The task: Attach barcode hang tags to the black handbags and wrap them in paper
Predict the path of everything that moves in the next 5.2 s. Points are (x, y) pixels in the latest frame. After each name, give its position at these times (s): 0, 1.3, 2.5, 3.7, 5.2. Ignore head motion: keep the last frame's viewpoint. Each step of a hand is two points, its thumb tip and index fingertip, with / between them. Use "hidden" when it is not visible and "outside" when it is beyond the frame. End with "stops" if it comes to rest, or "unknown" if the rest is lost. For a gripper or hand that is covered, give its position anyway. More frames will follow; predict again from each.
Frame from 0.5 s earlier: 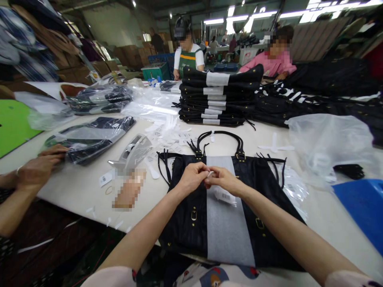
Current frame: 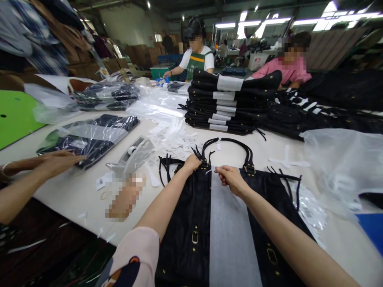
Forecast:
right hand: (215, 168)/(216, 172) (206, 164)/(208, 163) (206, 165)/(208, 164) (207, 169)/(207, 165) (206, 166)/(206, 166)

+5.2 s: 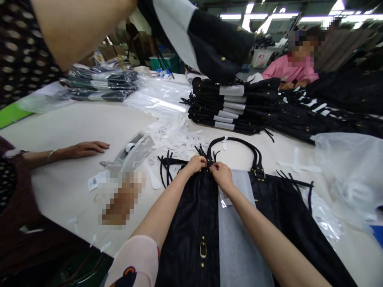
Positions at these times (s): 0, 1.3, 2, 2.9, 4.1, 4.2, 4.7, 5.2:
white barcode hang tag in clear sleeve: (226, 199) hidden hidden (220, 175) (207, 182) (208, 181) (204, 175) (205, 176)
left hand: (205, 166)/(207, 166) (199, 165)/(200, 161) (200, 164)/(201, 166) (201, 162)/(200, 161) (198, 175)/(196, 165) (198, 173)/(196, 163) (202, 194)/(205, 183) (209, 207)/(213, 185)
right hand: (212, 168)/(212, 167) (204, 163)/(204, 164) (204, 163)/(203, 164) (218, 176)/(222, 168) (206, 184)/(208, 179) (207, 184)/(208, 180) (202, 179)/(207, 176) (202, 175)/(205, 173)

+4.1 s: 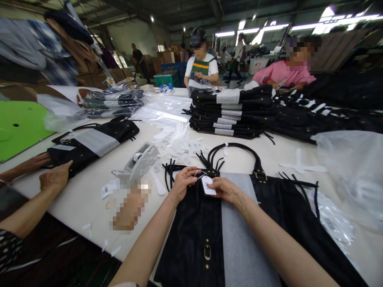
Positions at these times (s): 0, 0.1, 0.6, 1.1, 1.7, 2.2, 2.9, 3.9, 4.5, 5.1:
white barcode hang tag in clear sleeve: (209, 186) (210, 185) (206, 180) (206, 181) (204, 179) (193, 180) (200, 201) (222, 164) stops
left hand: (199, 179)/(197, 170) (199, 177)/(197, 168) (204, 197)/(207, 186) (210, 209)/(214, 188) (207, 200)/(204, 179) (199, 202)/(195, 181) (205, 240)/(204, 208) (160, 173)/(163, 170) (181, 154)/(180, 154) (172, 143)/(171, 144)
right hand: (208, 188)/(209, 183) (208, 188)/(210, 184) (204, 183)/(208, 180) (204, 180)/(207, 177) (204, 179)/(206, 177) (212, 181)/(213, 176) (213, 175)/(214, 170) (244, 160)/(239, 161) (226, 171)/(224, 169) (226, 171)/(224, 169)

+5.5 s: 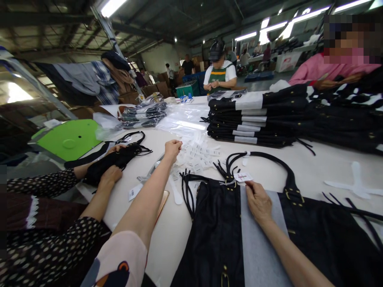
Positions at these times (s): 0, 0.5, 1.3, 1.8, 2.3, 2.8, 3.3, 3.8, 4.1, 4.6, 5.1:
translucent grey hang tag: hidden hidden (180, 151) (211, 217) (216, 249) (220, 246) (239, 221) (267, 230) (263, 235) (268, 240) (267, 238)
translucent grey hang tag: hidden hidden hidden (203, 219) (199, 238) (209, 228) (201, 208) hidden hidden hidden hidden
left hand: (181, 141)/(181, 142) (178, 139)/(178, 139) (172, 146)/(173, 145) (183, 172)/(188, 170) (183, 184)/(185, 188) (211, 219)/(211, 214) (201, 187)/(197, 189) (195, 156)/(195, 155) (219, 184)/(219, 181) (228, 183)/(225, 183) (228, 178)/(226, 179)
right hand: (248, 186)/(245, 183) (248, 187)/(245, 183) (249, 182)/(247, 179) (205, 184)/(201, 179) (199, 213)/(199, 206) (206, 212)/(208, 208) (235, 192)/(235, 188) (259, 199)/(257, 196) (247, 213)/(244, 213) (252, 216)/(250, 218) (250, 215)/(249, 217)

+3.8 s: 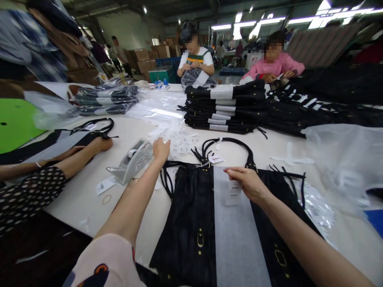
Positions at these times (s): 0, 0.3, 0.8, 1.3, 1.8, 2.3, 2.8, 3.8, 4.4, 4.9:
translucent grey hang tag: (233, 193) (230, 197) (233, 200) (233, 199) (233, 207) (231, 198) (216, 191) (210, 185) (207, 183) (204, 181)
left hand: (173, 141)/(173, 141) (197, 166)/(197, 163) (205, 165)/(202, 165) (204, 160)/(203, 161) (197, 162)/(199, 161) (201, 166)/(205, 165) (197, 166)/(197, 167) (208, 174)/(207, 176) (204, 171)/(204, 173) (204, 175)/(203, 177)
right hand: (228, 171)/(226, 170) (219, 183)/(217, 185) (223, 185)/(221, 188) (221, 185)/(220, 188) (218, 185)/(217, 188) (215, 180)/(215, 183) (213, 177)/(211, 175) (210, 169)/(209, 171) stops

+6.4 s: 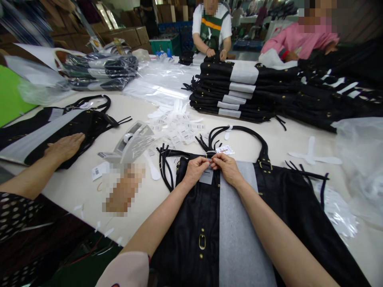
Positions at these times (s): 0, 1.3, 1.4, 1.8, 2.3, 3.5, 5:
translucent grey hang tag: (206, 176) (206, 178) (206, 178) (207, 178) (208, 171) (202, 195) (200, 186)
left hand: (209, 163)/(210, 163) (208, 165)/(209, 167) (208, 165)/(209, 167) (208, 165)/(209, 167) (207, 166)/(208, 167) (203, 200)/(198, 201) (177, 238)/(166, 210)
right hand: (213, 159)/(213, 159) (210, 162)/(211, 163) (210, 162)/(211, 163) (210, 163)/(210, 164) (222, 152)/(218, 149) (208, 192)/(207, 185) (338, 269)/(338, 243)

